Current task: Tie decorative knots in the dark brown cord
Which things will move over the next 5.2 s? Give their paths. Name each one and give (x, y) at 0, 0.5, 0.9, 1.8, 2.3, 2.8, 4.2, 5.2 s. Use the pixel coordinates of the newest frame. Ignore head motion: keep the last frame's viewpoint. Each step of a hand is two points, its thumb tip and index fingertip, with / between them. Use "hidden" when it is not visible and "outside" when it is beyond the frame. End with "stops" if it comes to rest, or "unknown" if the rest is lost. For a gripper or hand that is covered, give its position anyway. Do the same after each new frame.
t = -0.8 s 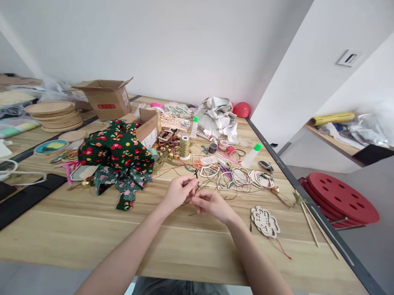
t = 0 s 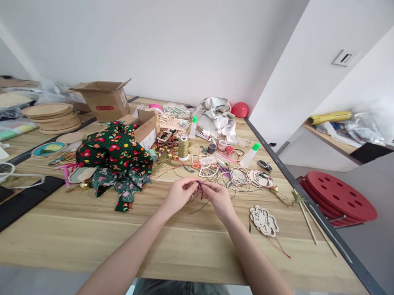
left hand: (199, 185)/(200, 184) (197, 185)/(196, 186) (197, 185)/(197, 186) (197, 189)/(199, 190) (193, 186)/(195, 186) (196, 188)/(198, 187) (143, 165)/(138, 156) (195, 177)/(198, 182)
right hand: (201, 186)/(199, 184) (202, 187)/(200, 186) (202, 187)/(201, 188) (202, 186)/(201, 190) (201, 187)/(201, 191) (200, 187)/(200, 192) (240, 173)/(241, 175) (195, 192)/(199, 181)

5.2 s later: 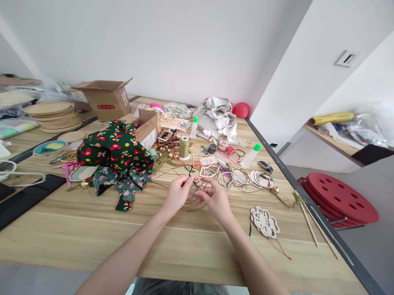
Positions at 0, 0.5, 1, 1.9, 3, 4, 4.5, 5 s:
right hand: (196, 192)/(200, 181) (201, 189)/(207, 185) (197, 189)/(195, 190) (201, 192)/(198, 189) stops

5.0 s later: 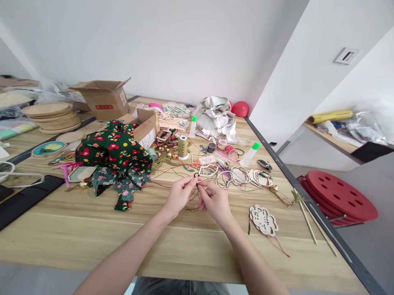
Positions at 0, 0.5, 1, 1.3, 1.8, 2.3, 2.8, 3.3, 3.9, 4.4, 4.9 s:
dark brown cord: (197, 183) (199, 189) (202, 191) (201, 189) (201, 192) (200, 198) (198, 189) (198, 189) (201, 189) (204, 191) (204, 190)
left hand: (199, 179)/(202, 180) (200, 182)/(199, 190) (185, 173)/(182, 186) (182, 172)/(178, 187) (203, 187)/(199, 196) (204, 188)/(203, 204) (197, 179)/(198, 186) (197, 179)/(198, 186) (199, 184)/(197, 185) (207, 195)/(206, 204) (201, 199)/(203, 200)
right hand: (199, 186)/(195, 186) (208, 182)/(210, 194) (226, 175)/(226, 181) (226, 176)/(228, 184) (219, 178)/(220, 188) (218, 182)/(219, 192) (213, 178)/(214, 188) (205, 184)/(203, 182) (200, 185)/(204, 190) (205, 182)/(205, 185) (208, 180)/(209, 184)

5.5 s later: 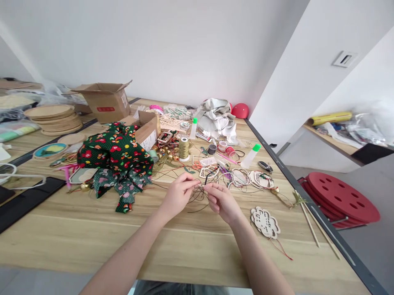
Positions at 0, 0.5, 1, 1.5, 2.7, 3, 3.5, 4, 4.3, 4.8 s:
left hand: (195, 185)/(203, 184) (203, 191)/(203, 194) (203, 186)/(202, 192) (200, 187)/(202, 192) (194, 177)/(190, 185) (205, 191)/(203, 197) (205, 193)/(203, 197) (201, 188)/(200, 192) (201, 187)/(199, 192) (204, 191)/(200, 196)
right hand: (205, 187)/(207, 192) (204, 184)/(207, 188) (199, 190)/(198, 194) (200, 190)/(200, 195) (231, 175)/(229, 175) (206, 179)/(198, 193) (205, 192)/(198, 188) (201, 196)/(197, 195) (211, 185)/(206, 183) (199, 194)/(195, 198)

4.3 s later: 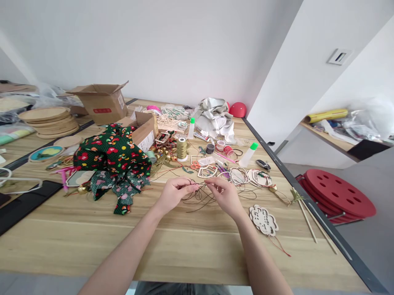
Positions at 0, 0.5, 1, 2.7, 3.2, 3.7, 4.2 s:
dark brown cord: (201, 189) (199, 194) (206, 188) (198, 187) (196, 190) (193, 189) (197, 189)
right hand: (208, 185)/(203, 182) (197, 194)/(193, 198) (220, 178)/(215, 174) (197, 191)/(198, 188) (192, 201)/(196, 211) (192, 210)/(201, 217) (200, 191)/(199, 186)

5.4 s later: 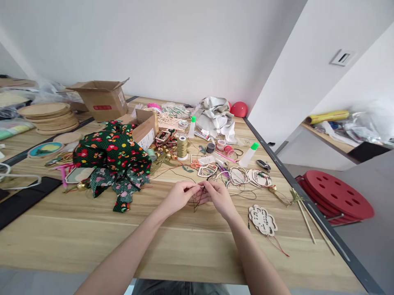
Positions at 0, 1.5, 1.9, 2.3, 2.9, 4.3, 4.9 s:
dark brown cord: (201, 190) (195, 186) (195, 186) (196, 184) (194, 186) (200, 187) (204, 192)
left hand: (203, 189)/(202, 197) (197, 181)/(200, 184) (197, 181)/(200, 183) (198, 181)/(201, 182) (197, 180)/(201, 181) (185, 174)/(179, 189) (199, 194)/(203, 189)
right hand: (203, 181)/(198, 187) (195, 191)/(190, 192) (196, 191)/(190, 189) (196, 192)/(192, 192) (197, 191)/(194, 189) (219, 181)/(221, 188) (220, 174)/(222, 178)

